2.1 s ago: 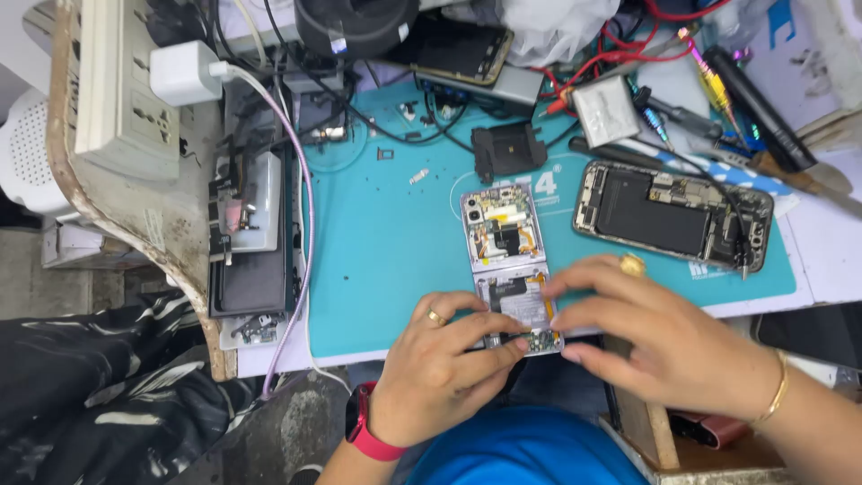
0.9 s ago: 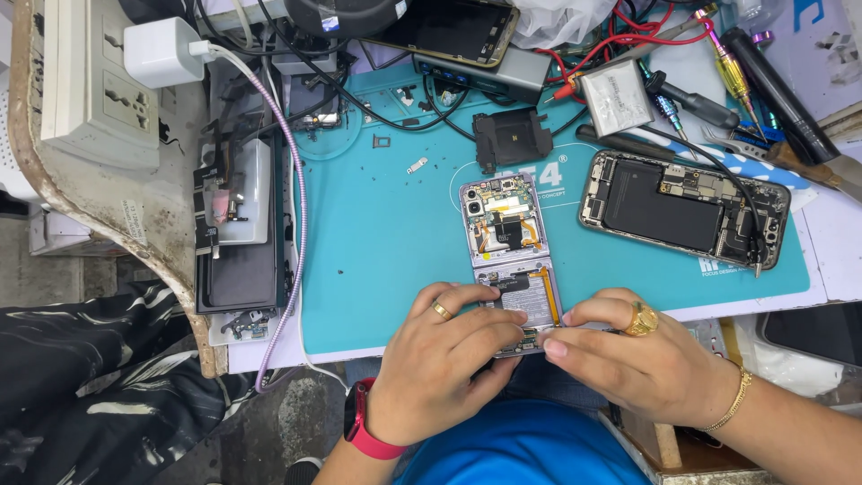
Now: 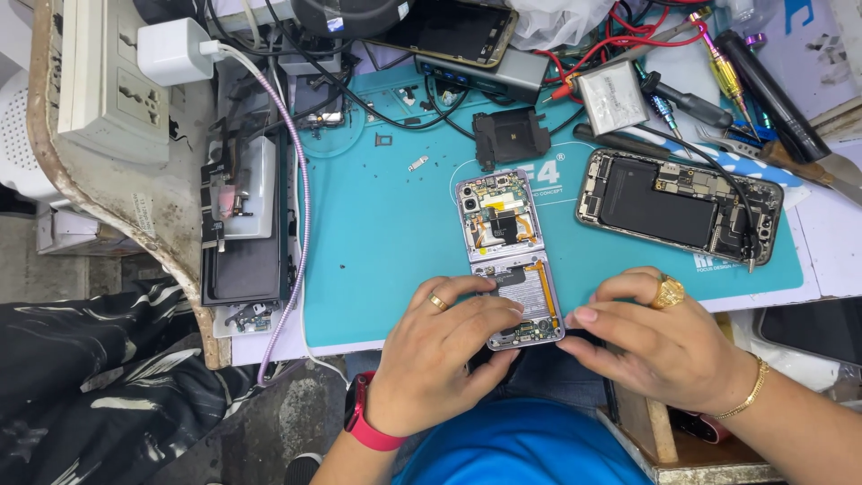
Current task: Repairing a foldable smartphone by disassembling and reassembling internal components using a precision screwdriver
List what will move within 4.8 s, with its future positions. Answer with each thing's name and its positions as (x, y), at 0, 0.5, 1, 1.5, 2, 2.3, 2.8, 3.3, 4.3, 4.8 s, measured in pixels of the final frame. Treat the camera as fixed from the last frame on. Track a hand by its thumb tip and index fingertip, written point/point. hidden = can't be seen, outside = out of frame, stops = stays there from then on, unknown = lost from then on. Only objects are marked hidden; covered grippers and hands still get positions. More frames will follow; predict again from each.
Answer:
opened lilac foldable phone: (508, 259) (506, 257) (506, 256) (504, 254) (503, 255) (503, 256) (502, 255) (502, 256) (493, 263) (483, 273)
left hand: (518, 343)/(518, 317) (516, 339)/(519, 315) (514, 336)/(513, 316) (514, 337)/(512, 314) (509, 336)/(511, 315) (516, 339)/(511, 314) (515, 336)/(498, 291) (518, 343)/(497, 290) (527, 307)/(485, 236) (452, 326)/(495, 271)
right hand: (564, 344)/(582, 315) (561, 342)/(563, 331) (546, 341)/(556, 317) (563, 341)/(536, 335) (542, 360)/(517, 346) (562, 347)/(530, 336) (559, 346)/(531, 339) (555, 339)/(541, 327) (628, 301)/(605, 287) (639, 274)/(623, 269)

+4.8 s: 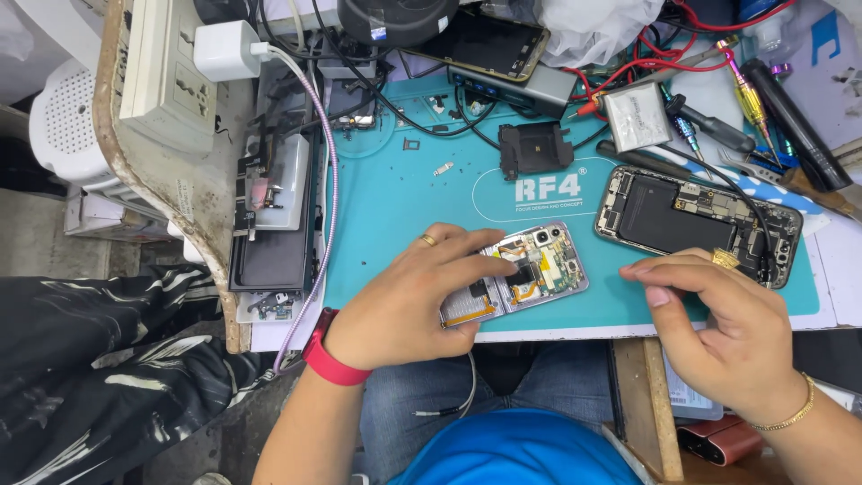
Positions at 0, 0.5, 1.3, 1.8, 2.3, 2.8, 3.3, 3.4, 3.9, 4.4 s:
left hand: (467, 324)/(513, 273) (497, 316)/(524, 271) (490, 316)/(515, 269) (490, 314)/(516, 268) (493, 318)/(514, 273) (496, 327)/(499, 248) (501, 321)/(500, 247) (500, 322)/(500, 244) (503, 322)/(491, 244) (493, 321)/(480, 252)
right hand: (653, 286)/(638, 280) (585, 326)/(566, 305) (563, 327)/(546, 301) (561, 324)/(548, 297) (559, 322)/(545, 288) (554, 316)/(549, 270) (559, 298)/(538, 265) (564, 292)/(546, 257) (736, 145)/(718, 116) (728, 148)/(730, 125)

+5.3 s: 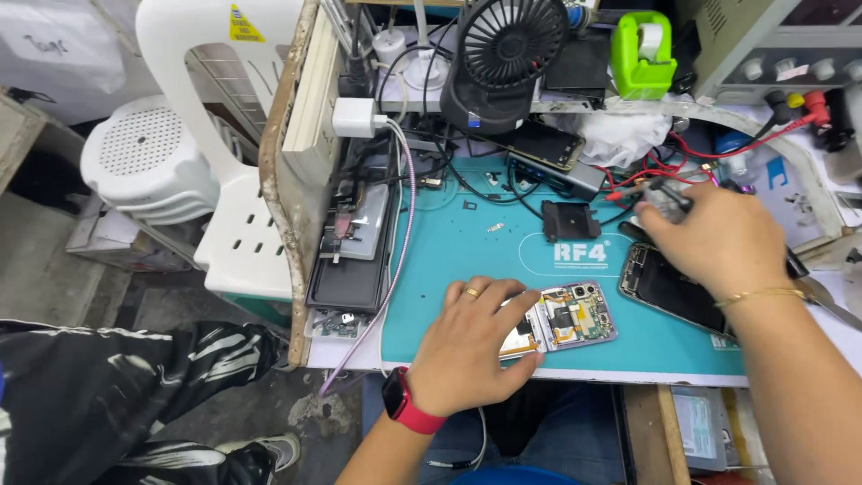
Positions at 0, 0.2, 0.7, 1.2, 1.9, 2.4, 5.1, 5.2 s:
dark grey precision screwdriver: (677, 198) (693, 213) (593, 366) (665, 327) (725, 298) (729, 301) (603, 277) (643, 292)
silver phone battery: (659, 205) (671, 206) (558, 344) (391, 288) (341, 283) stops
left hand: (540, 356)/(536, 298) (547, 353)/(535, 292) (569, 347)/(574, 328) (375, 295)/(374, 285) (321, 310)/(336, 283) (522, 366)/(503, 281) unknown
right hand: (643, 208)/(674, 211) (656, 221)/(682, 230) (562, 377)/(557, 394) (622, 321)/(605, 313) (677, 287)/(651, 281) (767, 275)/(697, 276) (620, 279)/(617, 274) (662, 297)/(666, 291)

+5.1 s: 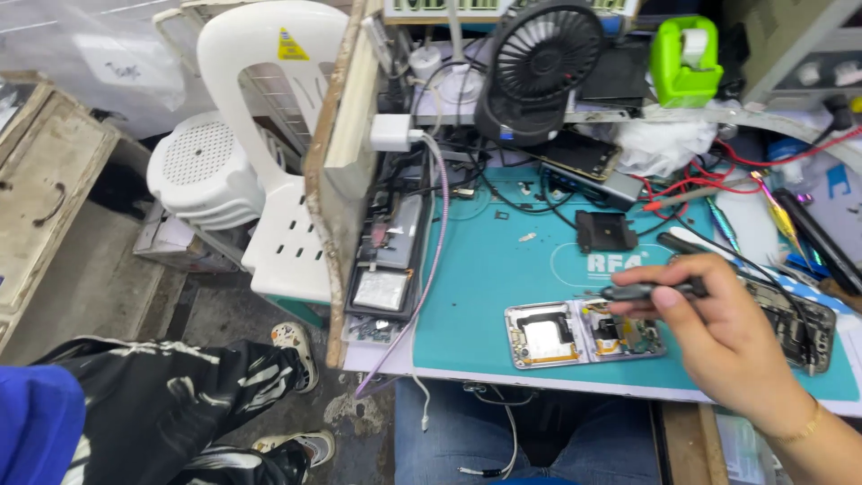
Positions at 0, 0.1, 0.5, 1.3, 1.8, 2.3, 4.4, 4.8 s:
dark grey precision screwdriver: (646, 291) (691, 308) (724, 317) (680, 328) (675, 336) (676, 334) (687, 321) (720, 313)
right hand: (665, 294)/(662, 289) (711, 314)/(716, 308) (745, 327)/(755, 320) (683, 342)/(701, 322) (678, 352)/(692, 330) (679, 349)/(694, 328) (693, 335)/(713, 314) (725, 322)/(750, 300)

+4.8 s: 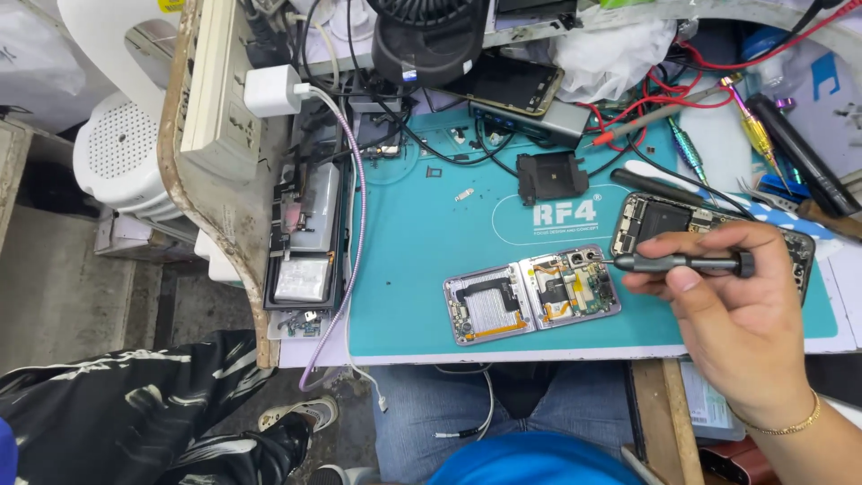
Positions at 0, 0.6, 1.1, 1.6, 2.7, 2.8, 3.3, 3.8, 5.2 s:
opened lilac foldable phone: (531, 295) (529, 294) (532, 293) (531, 293) (531, 301) (530, 302) (534, 304) (536, 304) (548, 300)
dark grey precision screwdriver: (676, 264) (619, 306) (617, 307) (616, 306) (668, 389) (669, 389) (649, 383) (646, 319) (707, 282)
left hand: outside/(722, 448) (539, 309)/(536, 294) (532, 305)/(531, 302) (531, 302)/(530, 300) (472, 303)/(471, 309) (469, 312)/(467, 320) (487, 384)/(486, 379) (508, 385)/(504, 377) (560, 295)/(557, 288)
right hand: (683, 274)/(710, 247) (624, 323)/(639, 305) (625, 325)/(641, 307) (622, 324)/(637, 306) (635, 346)/(594, 324) (635, 348)/(592, 327) (615, 344)/(571, 296) (631, 340)/(667, 249) (710, 252)/(680, 202)

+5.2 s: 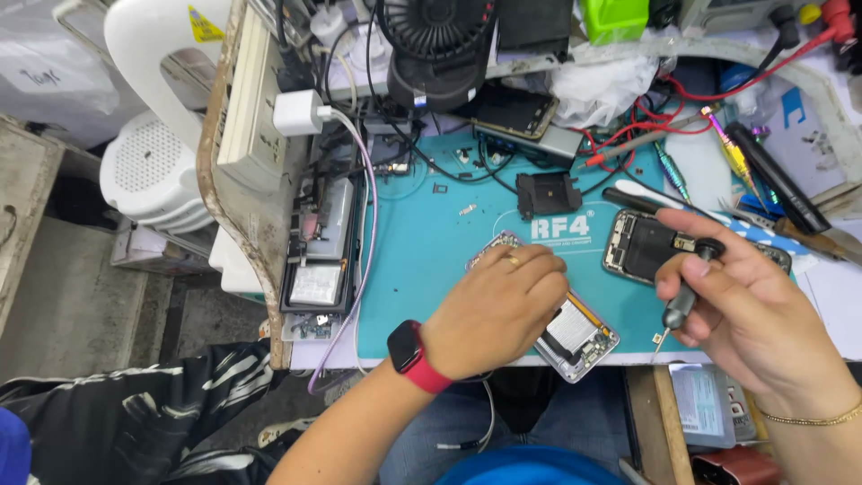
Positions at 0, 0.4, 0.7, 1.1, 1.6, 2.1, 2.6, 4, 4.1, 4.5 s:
opened lilac foldable phone: (541, 307) (521, 302) (514, 298) stops
dark grey precision screwdriver: (686, 292) (675, 283) (653, 297) (643, 292) (632, 293) (600, 277) (609, 282) (604, 279) (606, 281) (645, 267)
left hand: (552, 302)/(549, 296) (518, 286)/(519, 288) (541, 309)/(537, 306) (557, 333)/(560, 326) (539, 294)/(532, 294) (517, 200)/(504, 207) (537, 233)/(533, 230) (547, 253)/(541, 252) (553, 261)/(544, 259) (562, 269)/(553, 265)
right hand: (686, 264)/(661, 220) (662, 298)/(705, 220) (640, 311)/(679, 257) (633, 307)/(658, 262) (622, 310)/(630, 265) (594, 300)/(593, 259) (599, 305)/(603, 255) (593, 298)/(600, 257) (593, 300)/(602, 256) (644, 279)/(675, 270)

